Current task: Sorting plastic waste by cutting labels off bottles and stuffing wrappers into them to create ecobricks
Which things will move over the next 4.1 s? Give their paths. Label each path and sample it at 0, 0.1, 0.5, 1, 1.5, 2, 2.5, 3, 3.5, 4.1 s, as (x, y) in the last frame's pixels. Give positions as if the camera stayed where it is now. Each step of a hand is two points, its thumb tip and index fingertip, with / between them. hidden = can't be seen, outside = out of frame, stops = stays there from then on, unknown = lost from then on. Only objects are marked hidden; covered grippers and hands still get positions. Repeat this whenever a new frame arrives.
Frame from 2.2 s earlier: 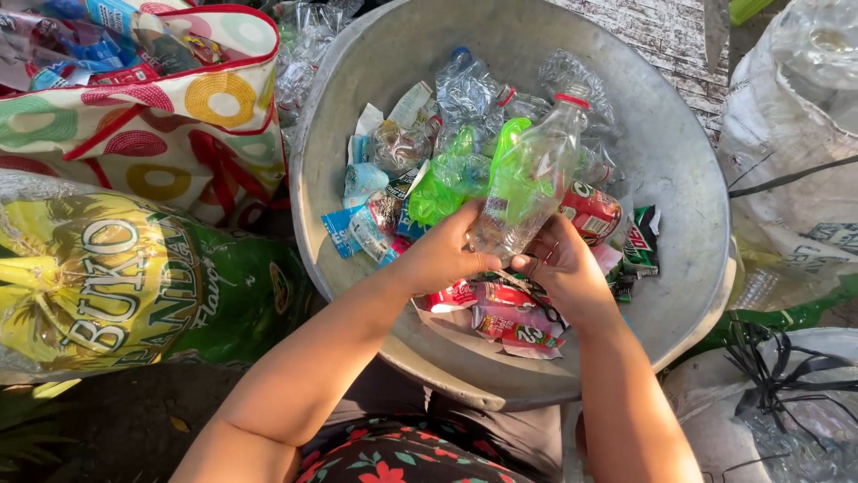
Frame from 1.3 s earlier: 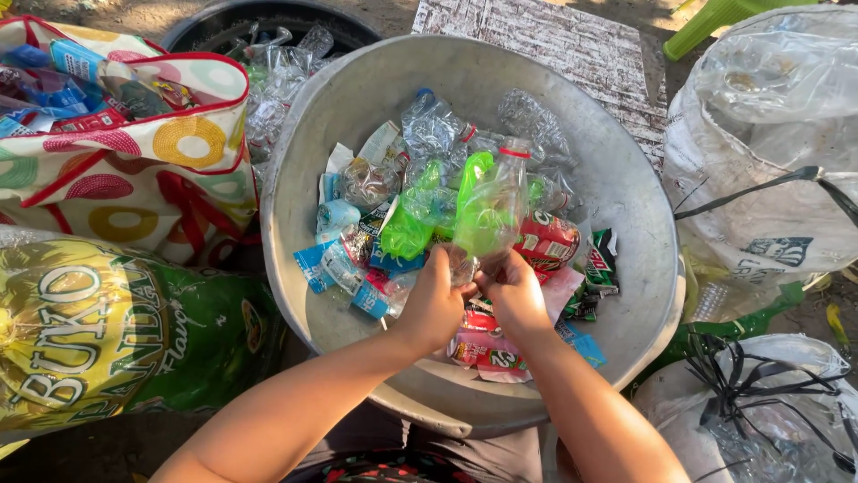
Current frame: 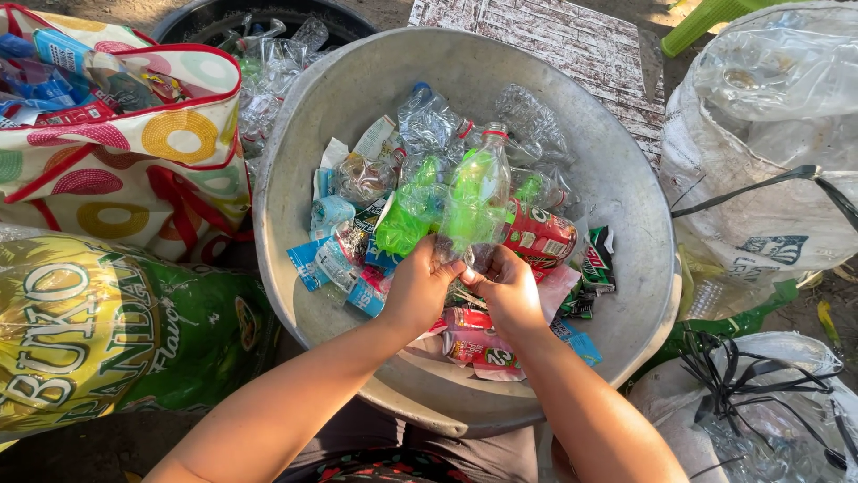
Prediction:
clear plastic bottle with red neck ring: (476, 201) (473, 200) (474, 196) (485, 208) (477, 206) (516, 220) (522, 220) (493, 207) (482, 208) (480, 219)
left hand: (462, 264)/(455, 247) (462, 263)/(453, 246) (463, 258)/(448, 247) (470, 286)/(459, 246) (470, 273)/(453, 262) (472, 293)/(468, 257) (484, 296)/(467, 249) (475, 280)/(456, 245) (471, 253)/(454, 260) (462, 258)/(452, 236)
right hand: (452, 271)/(468, 254) (452, 267)/(467, 253) (455, 261)/(467, 251) (468, 292)/(483, 247) (466, 275)/(478, 254) (480, 267)/(489, 249) (465, 260)/(485, 253) (466, 277)/(478, 245) (461, 261)/(469, 252) (461, 272)/(468, 255)

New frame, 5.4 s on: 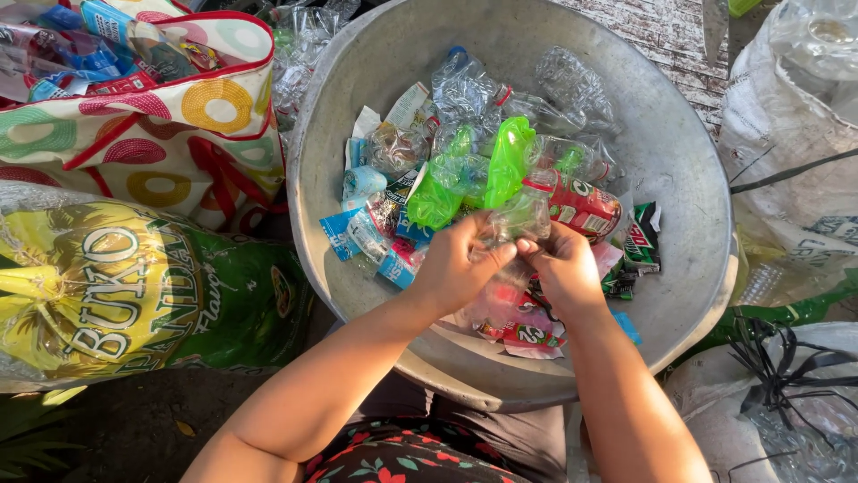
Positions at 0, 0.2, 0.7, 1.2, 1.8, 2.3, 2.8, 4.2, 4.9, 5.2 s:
clear plastic bottle with red neck ring: (507, 241) (490, 255) (489, 268) (493, 273) (504, 225) (508, 222) (467, 195) hidden hidden hidden
green plastic bottle: (508, 160) (508, 160) (508, 160) (508, 160) (508, 160) (508, 160) (508, 160) (479, 202) (531, 217) (533, 228)
left hand: (511, 251)/(501, 221) (499, 232)/(494, 207) (502, 242)/(495, 227) (501, 238)/(493, 225) (486, 230)/(483, 224) (490, 229)/(480, 227) (442, 243)/(443, 234) (449, 189)/(433, 154) (492, 268)/(492, 224) (498, 286)/(500, 249)
right hand: (508, 244)/(514, 235) (508, 247)/(503, 229) (500, 244)/(502, 232) (512, 238)/(511, 232) (500, 250)/(506, 237) (502, 243)/(513, 241) (533, 235)/(519, 233) (535, 242)/(549, 207) (515, 268)/(526, 234) (523, 261)/(529, 236)

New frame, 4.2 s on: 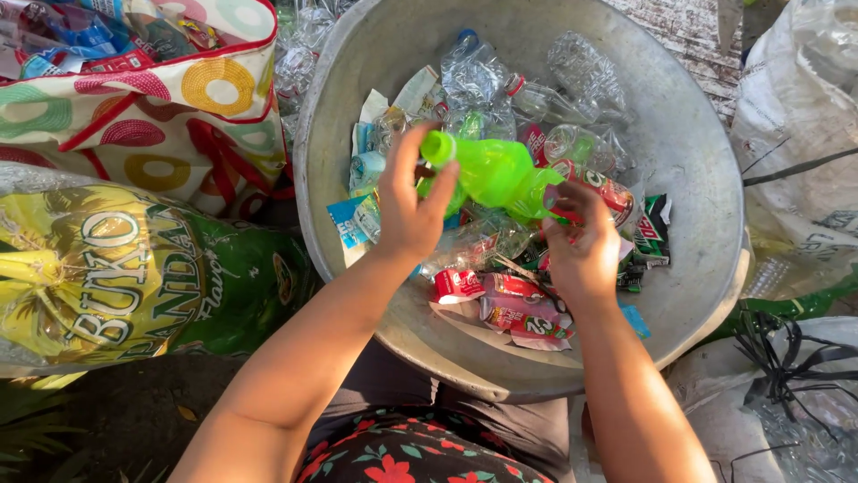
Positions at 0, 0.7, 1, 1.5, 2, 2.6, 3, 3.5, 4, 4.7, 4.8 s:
green plastic bottle: (493, 172) (548, 184) (547, 195) (536, 200) (531, 198) (527, 206) (521, 224) (503, 238) (511, 244) (515, 247) (510, 253)
left hand: (461, 162)/(445, 126) (503, 245)/(502, 202) (508, 265)/(510, 228) (507, 258)/(505, 216) (508, 243)/(508, 212) (509, 237)/(506, 206) (492, 240)/(495, 208) (497, 222)/(498, 189) (503, 234)/(505, 216) (511, 247)/(509, 232) (512, 244)/(503, 240)
right hand: (545, 222)/(560, 186) (526, 248)/(537, 213) (533, 241)/(539, 216) (525, 249)/(534, 211) (517, 257)/(525, 216) (517, 260)/(525, 214) (519, 255)/(523, 215) (509, 262)/(505, 232) (521, 230)/(518, 233) (536, 242)/(528, 215) (529, 246)/(522, 218)

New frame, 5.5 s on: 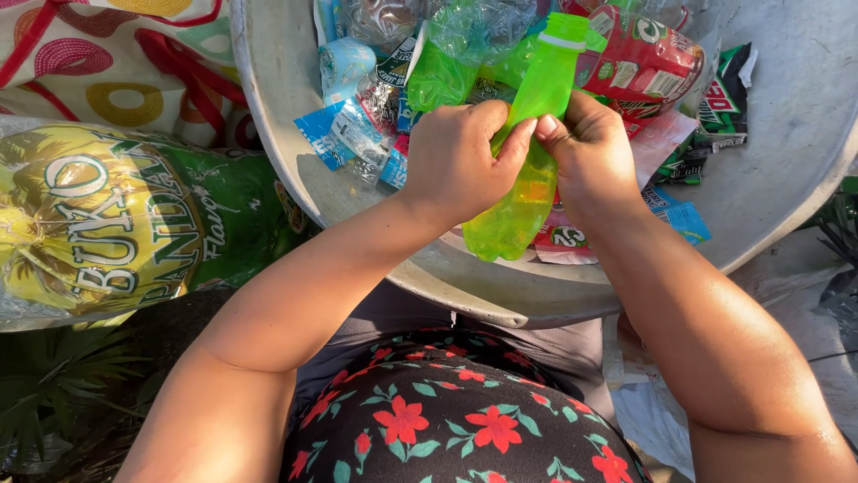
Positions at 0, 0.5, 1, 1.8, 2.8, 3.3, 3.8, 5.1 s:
green plastic bottle: (526, 154) (514, 147) (478, 99) (425, 64) outside outside stops
clear plastic bottle with red neck ring: hidden hidden hidden hidden (474, 129) (496, 132) (509, 16) (551, 122)
left hand: (524, 124)/(491, 148) (522, 132)/(521, 126) (482, 70)/(487, 42) (459, 218)/(443, 160) (461, 117)/(446, 96) (446, 143)/(439, 127) (499, 121)/(480, 79) (524, 253)/(497, 170)
right hand: (539, 124)/(529, 99) (557, 117)/(542, 89) (533, 147)/(536, 116) (546, 125)/(533, 108) (538, 101)/(523, 69) (577, 112)/(578, 86) (531, 165)/(537, 94) (512, 241)/(525, 187)

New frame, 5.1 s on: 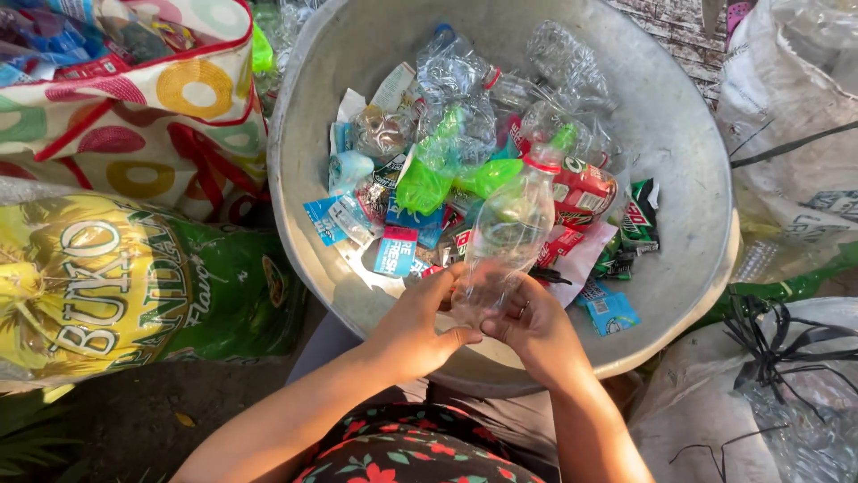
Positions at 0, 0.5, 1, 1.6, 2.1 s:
left hand: (488, 335)/(467, 266) (478, 336)/(475, 271) (481, 338)/(473, 275) (480, 324)/(463, 295) (480, 318)/(469, 296)
right hand: (478, 325)/(488, 281) (476, 327)/(485, 277) (476, 325)/(487, 305) (470, 315)/(485, 307) (474, 311)/(486, 300)

